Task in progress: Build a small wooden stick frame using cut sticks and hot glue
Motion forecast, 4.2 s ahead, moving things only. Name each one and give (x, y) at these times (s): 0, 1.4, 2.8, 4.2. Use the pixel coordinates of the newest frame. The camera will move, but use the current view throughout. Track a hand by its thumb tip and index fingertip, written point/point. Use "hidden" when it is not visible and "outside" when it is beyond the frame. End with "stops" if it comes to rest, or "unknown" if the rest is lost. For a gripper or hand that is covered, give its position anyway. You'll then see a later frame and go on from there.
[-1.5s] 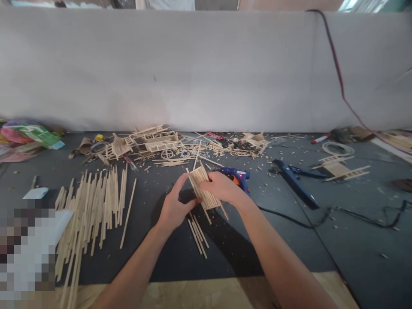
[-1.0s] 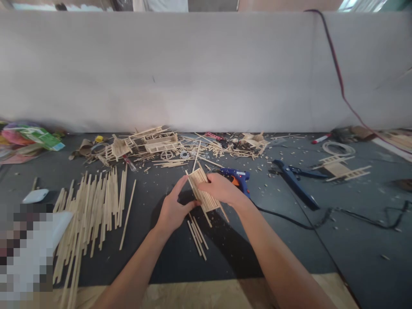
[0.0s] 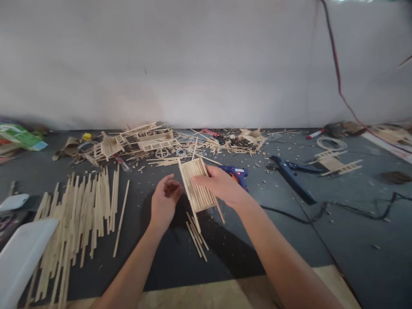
left hand: (181, 187)/(175, 175) (186, 190)/(191, 184) (201, 203)/(187, 175) (191, 190)/(196, 185)
right hand: (194, 179)/(189, 174) (187, 184)/(184, 182) (198, 184)/(197, 186) (191, 184)/(190, 183)

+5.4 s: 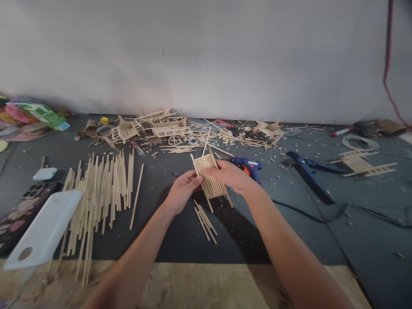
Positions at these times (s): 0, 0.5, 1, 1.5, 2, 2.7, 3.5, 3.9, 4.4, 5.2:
small slatted wooden stick frame: (210, 176) (210, 174) (208, 175) (206, 175) (208, 176) (195, 169) (175, 169) (177, 171) stops
left hand: (203, 176)/(207, 171) (202, 175)/(206, 171) (201, 175)/(206, 173) (201, 175)/(207, 177) (202, 177)/(206, 175) (191, 171)/(193, 170) (168, 167)/(169, 165) (169, 165)/(169, 164) (171, 163)/(171, 164) (173, 164)/(171, 163)
right hand: (204, 171)/(200, 169) (205, 167)/(200, 163) (201, 168)/(199, 167) (200, 164)/(192, 176) (226, 171)/(227, 163) (246, 189)/(246, 183) (260, 155)/(259, 153) (225, 139)/(222, 137) (219, 126)/(219, 128) (215, 128)/(216, 127)

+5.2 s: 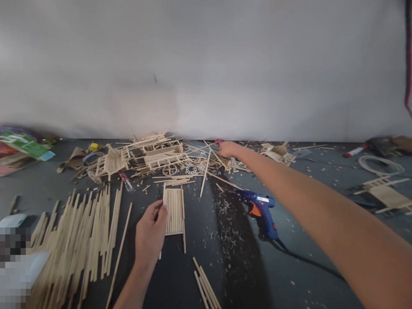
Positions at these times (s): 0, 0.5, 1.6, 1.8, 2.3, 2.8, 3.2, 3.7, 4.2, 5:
blue hot glue gun: (260, 207) (260, 207) (260, 208) (260, 206) (275, 216) (287, 255) (279, 261) (306, 284) (299, 277) (289, 277)
long translucent glue stick: hidden (251, 143) (307, 231) (293, 228) (336, 263) outside outside hidden outside outside
left hand: (165, 206)/(165, 202) (160, 210)/(159, 201) (272, 226)/(269, 219) (271, 220)/(271, 220) (312, 244)/(297, 234) outside/(320, 286) outside/(311, 296) outside outside outside
right hand: (215, 151)/(216, 150) (271, 111)/(268, 114) (295, 215)/(296, 229) (277, 218)/(287, 230) (311, 252)/(319, 261) outside outside outside outside outside

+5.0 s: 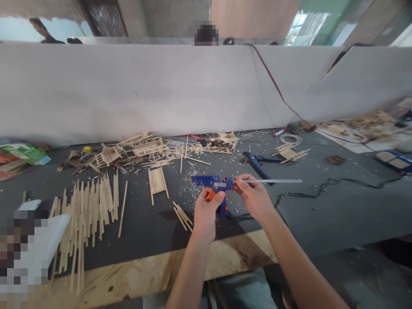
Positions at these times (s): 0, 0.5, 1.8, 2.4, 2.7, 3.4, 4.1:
small slatted wooden stick frame: (158, 180) (158, 180) (158, 180) (158, 180) (160, 178) (185, 186) (182, 181)
blue hot glue gun: (217, 186) (216, 186) (216, 192) (219, 175) (217, 173) (214, 172) (214, 176)
long translucent glue stick: (268, 181) (273, 191) (253, 198) (256, 184) (255, 180) (246, 182) (251, 185)
left hand: (224, 192)/(218, 194) (222, 191)/(216, 193) (214, 194)/(222, 196) (159, 180)/(148, 174) (161, 178)/(157, 175) (182, 184)/(183, 180) (176, 180)/(179, 177)
right hand: (238, 181)/(238, 182) (237, 186)/(242, 183) (213, 194)/(207, 194) (218, 175)/(211, 177) (216, 173)/(210, 175) (216, 172)/(209, 176) (207, 181)/(208, 181)

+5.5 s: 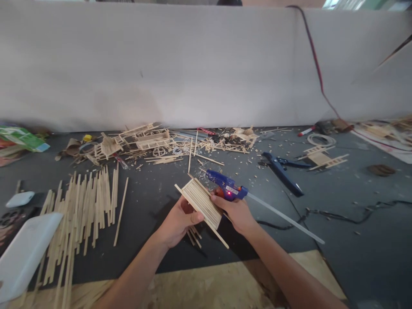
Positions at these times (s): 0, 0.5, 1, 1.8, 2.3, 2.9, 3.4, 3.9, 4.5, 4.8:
small slatted wooden stick frame: (202, 204) (186, 194) (170, 188) (182, 188) (188, 196) (184, 195) (186, 198) stops
long translucent glue stick: (283, 217) (286, 214) (283, 214) (283, 204) (283, 203) stops
left hand: (205, 215)/(204, 193) (182, 197)/(187, 182) (167, 184)/(169, 179) (178, 186)/(183, 179) (184, 194)/(191, 184) (177, 191)/(186, 182) (179, 194)/(188, 184) (179, 196)/(188, 185) stops
right hand: (212, 197)/(214, 193) (217, 192)/(219, 190) (213, 194)/(217, 194) (219, 195)/(221, 199) stops

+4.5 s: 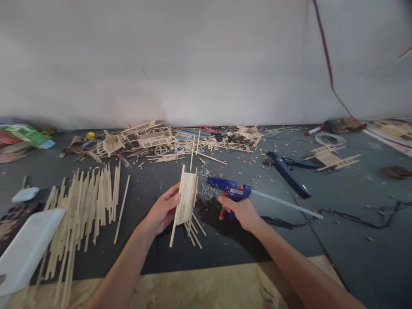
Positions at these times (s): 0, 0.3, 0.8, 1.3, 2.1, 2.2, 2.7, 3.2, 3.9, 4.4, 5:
small slatted wooden stick frame: (187, 198) (186, 199) (187, 198) (186, 197) (183, 196) (183, 195) (182, 194) (181, 192) (179, 191) stops
blue hot glue gun: (232, 190) (232, 190) (232, 190) (231, 191) (229, 193) (229, 193) (228, 193) (227, 194) stops
left hand: (179, 196)/(188, 184) (180, 196)/(188, 184) (179, 196)/(188, 184) (178, 194)/(186, 183) (177, 193)/(185, 181) (177, 193)/(185, 181) (176, 192)/(184, 180) (174, 190)/(182, 180) (173, 188)/(182, 178) (170, 185)/(178, 176) (170, 186)/(178, 177)
right hand: (217, 197)/(224, 202) (218, 197)/(224, 202) (218, 197)/(223, 202) (217, 198)/(221, 202) (215, 201)/(220, 204) (215, 201)/(221, 204) (214, 203)/(220, 207) (213, 204)/(220, 208) (213, 206)/(217, 212) (213, 207)/(218, 219) (214, 205)/(218, 209)

